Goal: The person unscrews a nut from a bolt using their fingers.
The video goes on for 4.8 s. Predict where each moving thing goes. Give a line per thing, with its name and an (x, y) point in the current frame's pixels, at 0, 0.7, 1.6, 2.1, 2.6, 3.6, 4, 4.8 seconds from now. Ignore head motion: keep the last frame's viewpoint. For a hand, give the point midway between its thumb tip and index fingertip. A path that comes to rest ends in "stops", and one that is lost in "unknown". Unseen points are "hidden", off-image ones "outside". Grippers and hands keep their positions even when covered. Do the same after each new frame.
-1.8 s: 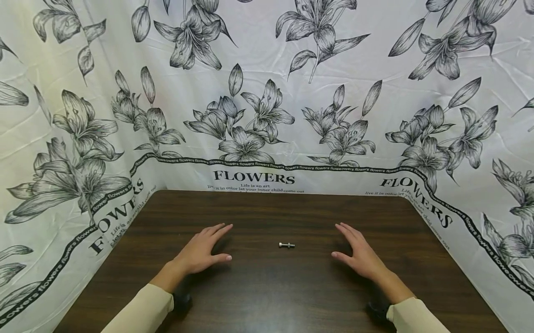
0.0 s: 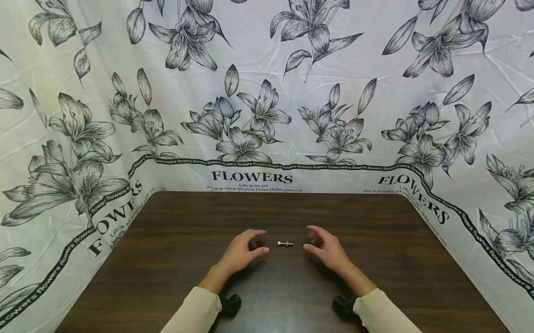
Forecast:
silver bolt: (284, 243) (284, 243) (284, 243) (283, 243) (283, 241) (284, 225) (282, 222) (285, 227)
small silver nut: (288, 244) (288, 244) (288, 244) (288, 244) (288, 241) (289, 225) (286, 222) (289, 226)
left hand: (261, 242) (270, 241) (275, 244) (275, 245) (275, 243) (275, 226) (273, 223) (276, 228)
right hand: (301, 238) (291, 239) (285, 245) (285, 246) (285, 244) (287, 228) (284, 224) (287, 230)

